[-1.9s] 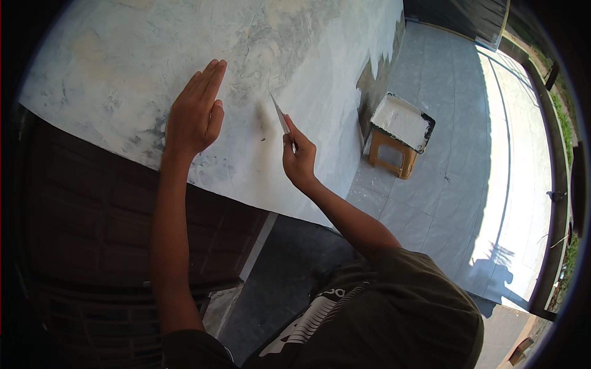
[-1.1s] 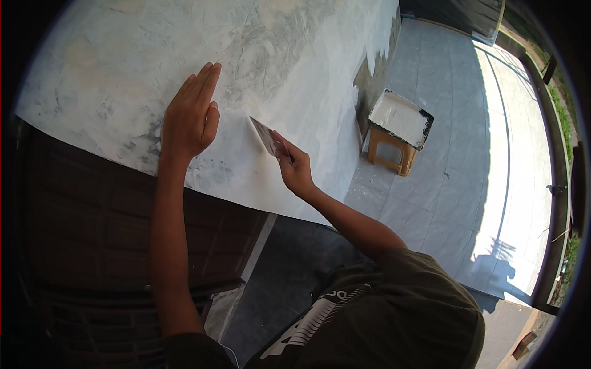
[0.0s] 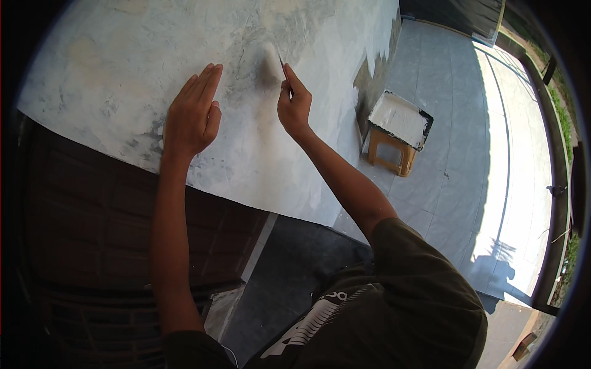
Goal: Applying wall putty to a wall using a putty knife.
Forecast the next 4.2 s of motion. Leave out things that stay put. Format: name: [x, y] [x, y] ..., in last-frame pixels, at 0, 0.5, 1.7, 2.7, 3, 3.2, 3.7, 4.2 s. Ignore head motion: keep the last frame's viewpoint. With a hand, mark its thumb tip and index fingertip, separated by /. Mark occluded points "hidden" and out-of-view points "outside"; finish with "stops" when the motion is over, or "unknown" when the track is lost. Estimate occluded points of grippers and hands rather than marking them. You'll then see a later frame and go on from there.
red putty knife: [283, 68] [280, 127] [235, 127] [276, 119] [286, 88] [278, 73] [225, 86] [274, 136]
left hand: [210, 103]/[218, 67] [209, 103]/[217, 67] [200, 104]/[209, 63] [193, 104]/[200, 66] [184, 105]/[192, 66] [185, 107]/[192, 68] [184, 106]/[191, 65] [178, 107]/[186, 64]
right hand: [283, 85]/[285, 65] [279, 143]/[280, 120] [253, 143]/[241, 122] [281, 137]/[280, 117] [287, 98]/[286, 84] [277, 87]/[279, 66] [225, 114]/[221, 83] [279, 147]/[277, 127]

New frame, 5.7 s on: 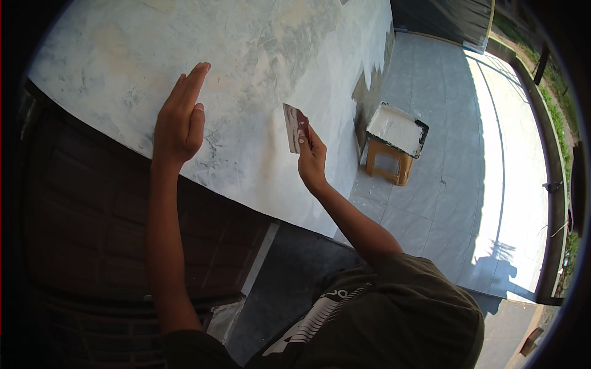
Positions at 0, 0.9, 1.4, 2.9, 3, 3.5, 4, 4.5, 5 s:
red putty knife: [296, 128] [244, 82] [281, 95] [271, 142] [279, 128] [252, 170] [303, 133] [244, 92] [294, 92]
right hand: [298, 136]/[298, 119] [238, 106]/[242, 76] [277, 114]/[280, 87] [274, 157]/[270, 131] [285, 148]/[283, 123] [264, 189]/[259, 163] [318, 123]/[308, 129] [249, 118]/[246, 89] [294, 114]/[293, 100]

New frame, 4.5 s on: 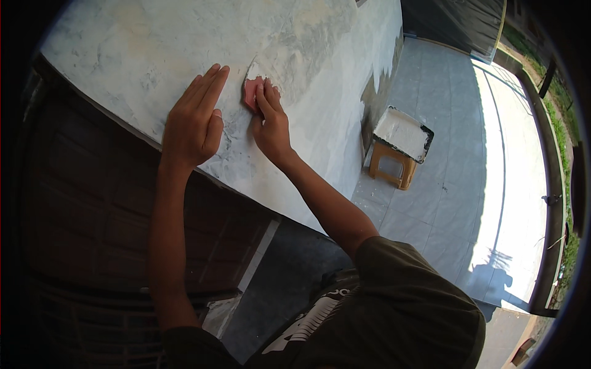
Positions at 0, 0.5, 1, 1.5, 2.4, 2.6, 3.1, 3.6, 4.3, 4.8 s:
red putty knife: [258, 86] [307, 90] [284, 152] [286, 70] [243, 132] [273, 176] [285, 82] [298, 118] [298, 122] [263, 107]
right hand: [261, 113]/[260, 83] [305, 112]/[305, 98] [292, 167]/[289, 150] [289, 86]/[287, 66] [254, 160]/[246, 132] [285, 195]/[278, 175] [287, 102]/[285, 81] [300, 133]/[297, 122] [300, 140]/[302, 122] [272, 130]/[264, 107]

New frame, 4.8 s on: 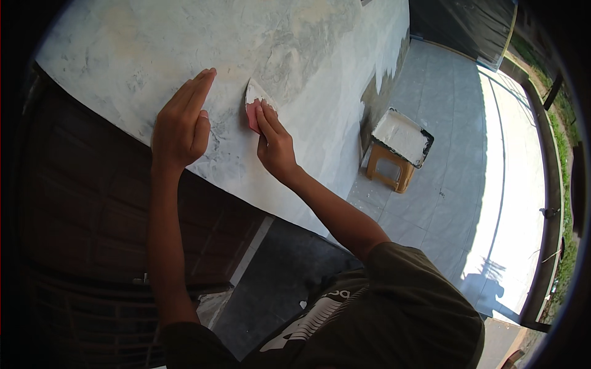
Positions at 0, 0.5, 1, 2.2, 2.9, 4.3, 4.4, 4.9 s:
red putty knife: [258, 105] [277, 79] [295, 138] [270, 72] [305, 76] [287, 128] [296, 104] [255, 120]
right hand: [265, 129]/[258, 106] [280, 101]/[279, 76] [296, 152]/[294, 143] [268, 99]/[272, 70] [304, 85]/[307, 67] [297, 150]/[293, 131] [303, 122]/[303, 104] [263, 145]/[257, 121]

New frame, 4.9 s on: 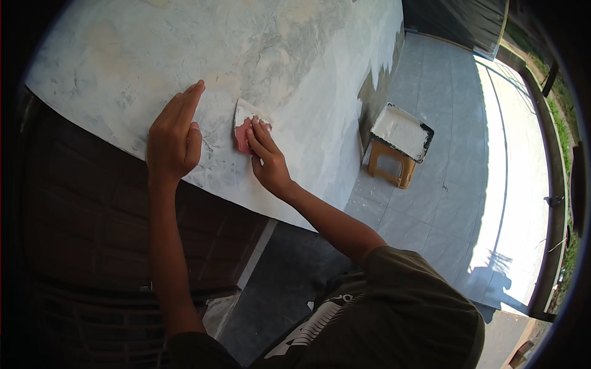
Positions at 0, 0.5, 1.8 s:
red putty knife: [249, 125] [269, 93] [245, 171]
right hand: [259, 150]/[250, 126] [271, 123]/[272, 96] [262, 190]/[253, 173]

